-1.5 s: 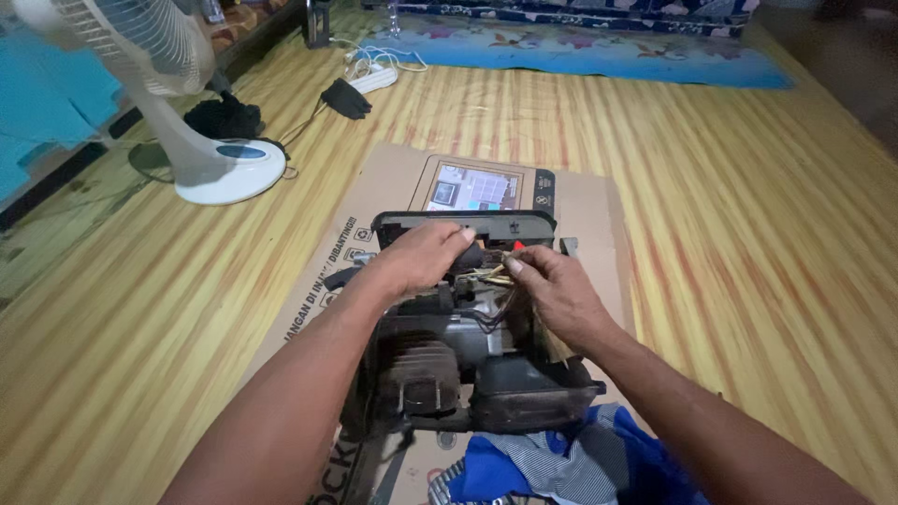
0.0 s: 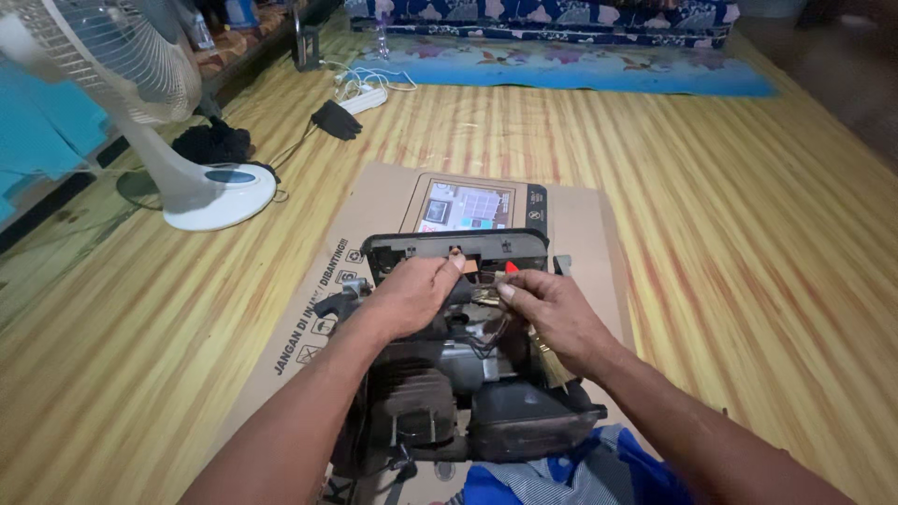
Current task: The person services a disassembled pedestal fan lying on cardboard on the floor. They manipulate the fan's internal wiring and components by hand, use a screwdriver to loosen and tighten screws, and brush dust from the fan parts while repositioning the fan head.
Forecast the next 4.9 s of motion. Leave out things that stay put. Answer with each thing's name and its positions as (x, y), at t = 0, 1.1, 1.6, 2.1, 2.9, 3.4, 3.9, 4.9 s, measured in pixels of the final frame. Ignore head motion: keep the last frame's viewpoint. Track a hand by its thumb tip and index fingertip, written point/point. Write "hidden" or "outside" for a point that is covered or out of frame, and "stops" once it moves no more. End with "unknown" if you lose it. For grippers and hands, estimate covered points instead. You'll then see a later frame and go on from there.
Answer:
left hand: (462, 259)/(468, 265) (464, 258)/(471, 266) (463, 255)/(465, 264) (463, 249)/(467, 265) (456, 254)/(453, 269) (460, 262)/(453, 277) (458, 257)/(451, 275) (445, 248)/(435, 272)
right hand: (504, 290)/(491, 291) (499, 287)/(488, 288) (499, 288)/(488, 299) (496, 280)/(487, 291) (512, 275)/(496, 288) (491, 303)/(491, 298) (491, 301)/(489, 295) (498, 292)/(496, 287)

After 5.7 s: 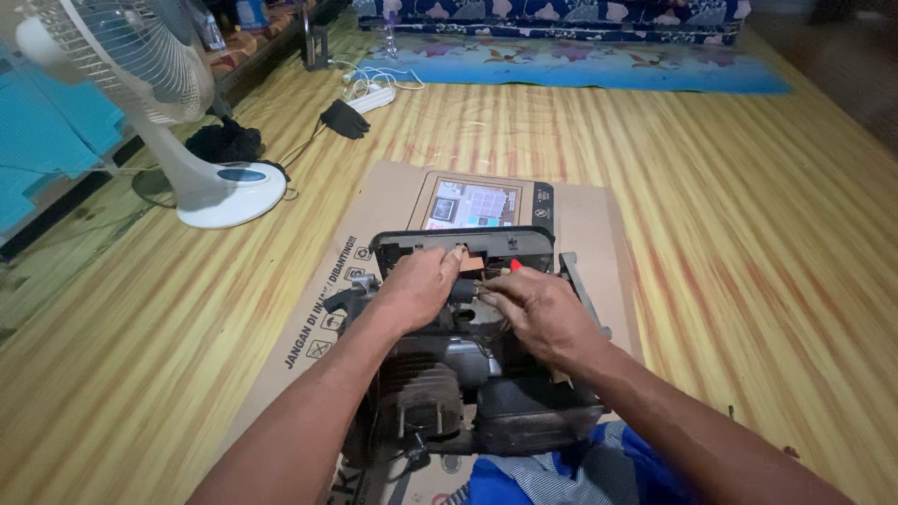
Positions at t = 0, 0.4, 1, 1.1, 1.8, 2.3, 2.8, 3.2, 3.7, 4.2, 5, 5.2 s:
left hand: (457, 248)/(446, 269) (450, 248)/(438, 269) (468, 258)/(457, 268) (466, 259)/(454, 272) (450, 247)/(442, 264) (451, 246)/(441, 264) (461, 259)/(448, 279) (460, 252)/(445, 272) (464, 253)/(450, 274) (480, 300)/(479, 267) (481, 294)/(475, 259) (478, 294)/(471, 261)
right hand: (485, 298)/(483, 284) (498, 296)/(495, 286) (506, 290)/(507, 286) (505, 291)/(505, 287) (508, 288)/(501, 278) (505, 288)/(500, 277) (507, 298)/(499, 287) (502, 291)/(500, 284) (504, 299)/(504, 294) (505, 281)/(499, 287) (508, 272)/(503, 276) (508, 276)/(506, 275)

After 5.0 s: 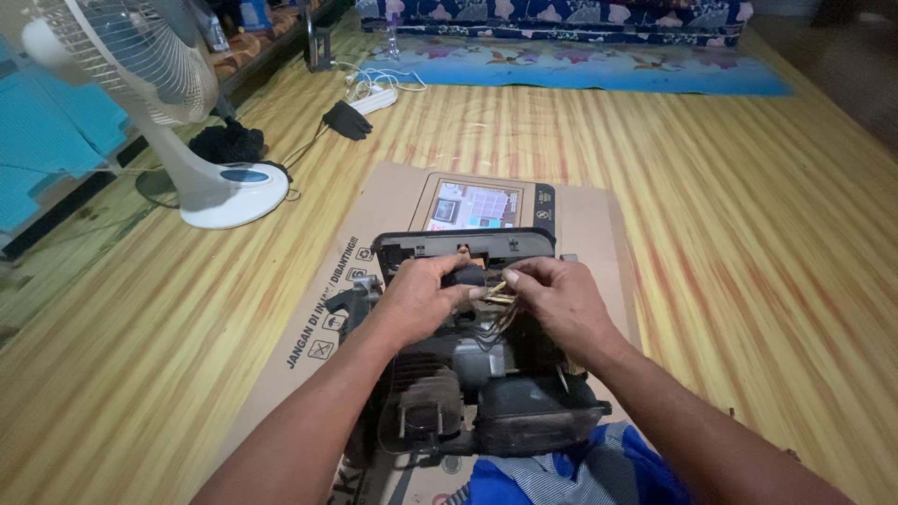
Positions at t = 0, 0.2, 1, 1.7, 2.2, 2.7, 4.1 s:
left hand: (482, 294)/(476, 260) (479, 295)/(472, 262) (483, 292)/(480, 256) (496, 299)/(487, 265) (493, 294)/(484, 265) (493, 297)/(488, 270) (508, 298)/(512, 285)
right hand: (508, 274)/(503, 277) (508, 277)/(507, 276) (513, 275)/(512, 279) (529, 278)/(531, 280) (527, 279)/(534, 275) (522, 276)/(524, 285) (516, 277)/(510, 287)

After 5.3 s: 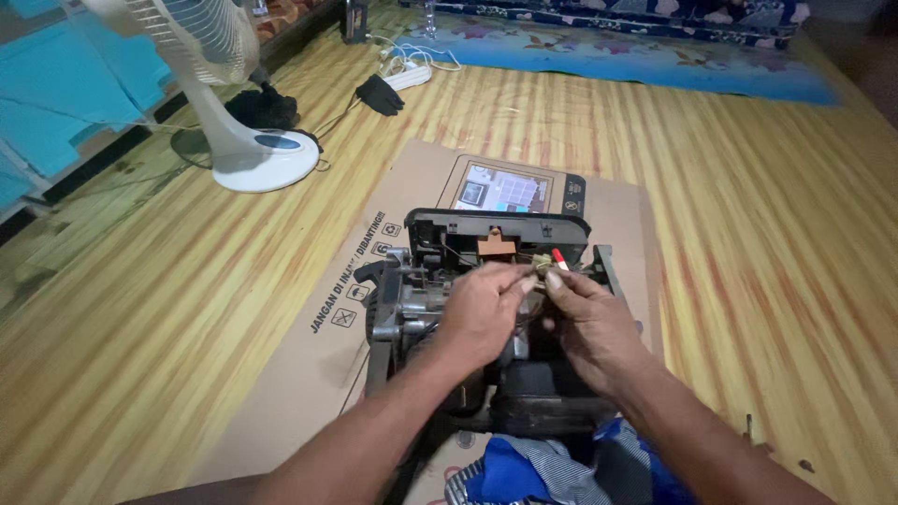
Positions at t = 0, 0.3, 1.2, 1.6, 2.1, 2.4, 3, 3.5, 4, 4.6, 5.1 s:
green and yellow screwdriver: hidden hidden outside outside outside outside outside outside outside (635, 218) (664, 201)
wire bundle with black sleeve and connectors: (540, 272) (540, 272) (534, 265) (541, 281) (535, 284) (531, 285) (523, 287) (523, 287) (523, 287) (536, 285) (556, 264)
left hand: (529, 281)/(531, 267) (540, 276)/(541, 266) (526, 263)/(522, 258) (503, 370)/(507, 345) outside outside (511, 389)/(527, 375) (532, 396)/(539, 384) (531, 334)/(533, 325) (533, 277)/(529, 274) (563, 263)/(558, 262)
right hand: (552, 278)/(537, 272) (553, 274)/(540, 269) (543, 259)/(544, 257) (544, 284)/(549, 275) outside (534, 353)/(539, 357) (542, 381)/(546, 382) (535, 446)/(534, 446) outside (612, 233)/(605, 249) (630, 226)/(625, 218)

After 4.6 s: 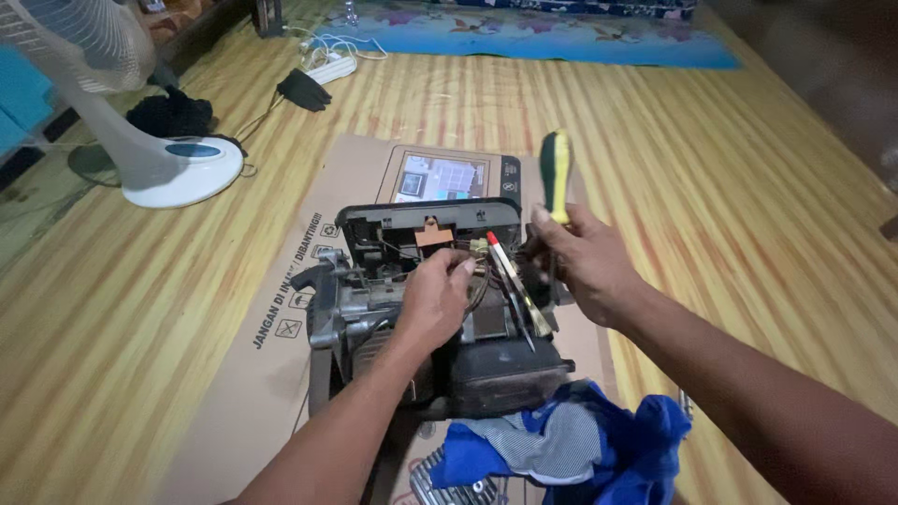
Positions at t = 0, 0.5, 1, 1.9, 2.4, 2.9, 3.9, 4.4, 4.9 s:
green and yellow screwdriver: (557, 194) (584, 174) (625, 178) (575, 225) (574, 235) (577, 245) (582, 268) (578, 275) (574, 268)
wire bundle with black sleeve and connectors: (477, 269) (495, 246) (448, 264) (448, 264) (454, 257) stops
left hand: (476, 261)/(473, 259) (503, 244)/(500, 243) (523, 263)/(518, 261) (523, 274)/(522, 270) (525, 275)/(527, 268) (539, 270)/(538, 265) (535, 271)/(529, 271) stops
right hand: (543, 210)/(539, 226) (560, 201)/(556, 194) (588, 203)/(584, 198) (569, 258)/(571, 234) (571, 267)/(558, 241) (581, 246)/(587, 241) (581, 294)/(575, 261) (578, 298)/(568, 268) (573, 293)/(567, 262)

